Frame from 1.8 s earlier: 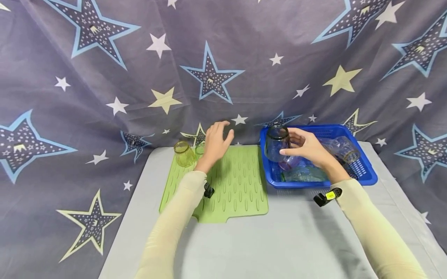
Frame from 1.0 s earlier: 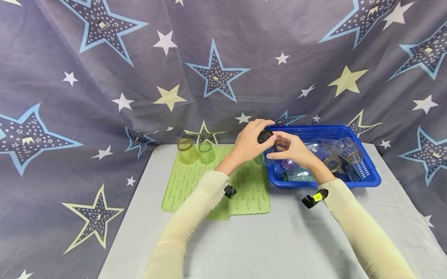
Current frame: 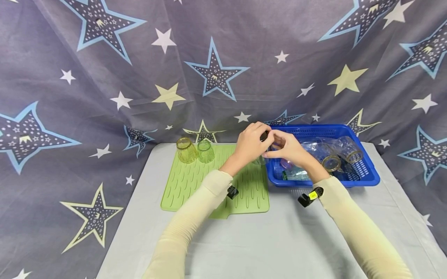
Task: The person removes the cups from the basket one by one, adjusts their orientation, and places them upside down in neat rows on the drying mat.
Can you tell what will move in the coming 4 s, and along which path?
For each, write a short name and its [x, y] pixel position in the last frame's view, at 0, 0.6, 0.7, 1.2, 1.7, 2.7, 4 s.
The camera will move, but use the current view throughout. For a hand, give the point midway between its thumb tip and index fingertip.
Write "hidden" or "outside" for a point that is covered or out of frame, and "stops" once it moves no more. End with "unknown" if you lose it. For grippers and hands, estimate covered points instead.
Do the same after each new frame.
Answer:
dark smoky glass cup: [262, 146] [261, 145] [261, 145] [249, 147] [238, 147] [226, 148] [222, 151]
left hand: [265, 133] [263, 129] [263, 129] [250, 128] [236, 130] [226, 135] [223, 141]
right hand: [257, 143] [256, 141] [257, 140] [265, 146] [276, 161] [288, 175] [291, 173]

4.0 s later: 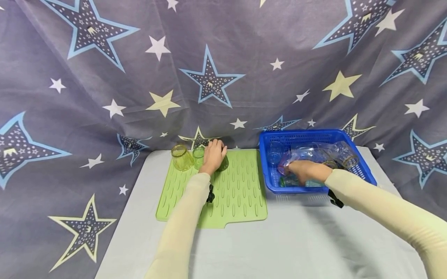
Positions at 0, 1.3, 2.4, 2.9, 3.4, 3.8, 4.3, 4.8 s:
green glass cup: [290, 181] [288, 179] [300, 149] [294, 147] [286, 148] [281, 150] [278, 155] [277, 156]
left hand: [219, 147] [220, 149] [220, 149] [221, 148] [235, 131] [269, 131] [284, 139] [281, 142]
right hand: [288, 179] [284, 179] [296, 147] [290, 147] [284, 148] [278, 149] [272, 153] [271, 158]

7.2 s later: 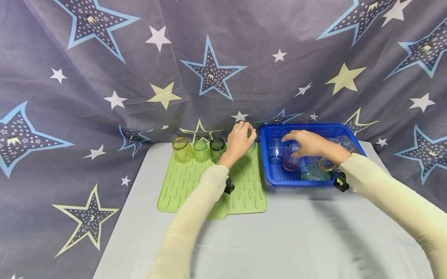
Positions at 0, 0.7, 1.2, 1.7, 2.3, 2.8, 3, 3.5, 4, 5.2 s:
green glass cup: [247, 143] [242, 146] [241, 148] [240, 149] [240, 150] [240, 150] stops
pink glass cup: [291, 160] [290, 160] [291, 160] [291, 161] [291, 161] [290, 163] [291, 164] [290, 164] [289, 161] [296, 146]
left hand: [247, 131] [244, 136] [243, 139] [242, 141] [241, 143] [242, 145] [241, 145] [241, 145] [241, 144] [242, 138]
right hand: [280, 149] [282, 157] [285, 159] [285, 159] [285, 159] [285, 163] [286, 164] [286, 162] [284, 162] [293, 144]

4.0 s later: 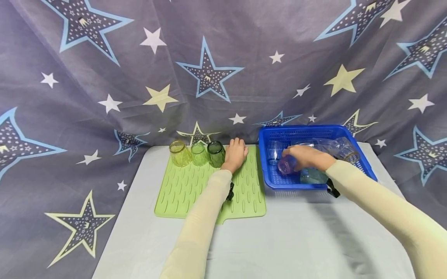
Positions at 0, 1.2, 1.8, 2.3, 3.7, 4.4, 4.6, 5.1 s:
pink glass cup: [288, 164] [295, 149] [286, 143] [274, 143] [265, 151] [251, 148] [241, 148] [208, 153]
left hand: [239, 146] [240, 141] [242, 129] [258, 123] [261, 135] [248, 134] [238, 134] [204, 140]
right hand: [283, 164] [291, 146] [284, 141] [272, 140] [255, 149] [253, 142] [258, 139] [267, 141]

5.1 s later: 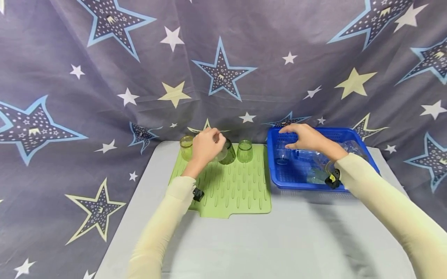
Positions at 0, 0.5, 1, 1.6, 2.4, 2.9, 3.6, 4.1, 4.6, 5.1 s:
pink glass cup: [219, 149] [197, 158] [192, 163] stops
clear bluish glass cup: [282, 153] [282, 153] [282, 153] [282, 153] [280, 154] [280, 155] [282, 156] [285, 153] [290, 147] [293, 143]
left hand: [215, 137] [197, 146] [191, 154] stops
right hand: [276, 140] [277, 146] [277, 148] [277, 149] [276, 151] [275, 153] [277, 156] [280, 154] [285, 146] [290, 139]

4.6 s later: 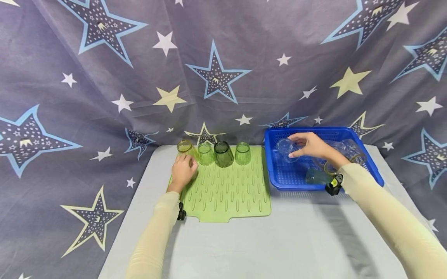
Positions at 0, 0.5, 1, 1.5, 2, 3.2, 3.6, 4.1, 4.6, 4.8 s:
clear bluish glass cup: [286, 150] [289, 144] [284, 147] [278, 149] [268, 152] [262, 156] [262, 156] [258, 155] [239, 155] [231, 156]
left hand: [188, 161] [188, 161] [190, 160] [199, 145] [240, 136] [265, 143] [264, 141] [261, 140] [238, 142] [231, 144]
right hand: [282, 147] [287, 140] [283, 144] [277, 145] [266, 147] [259, 156] [261, 157] [257, 150] [270, 144] [278, 142]

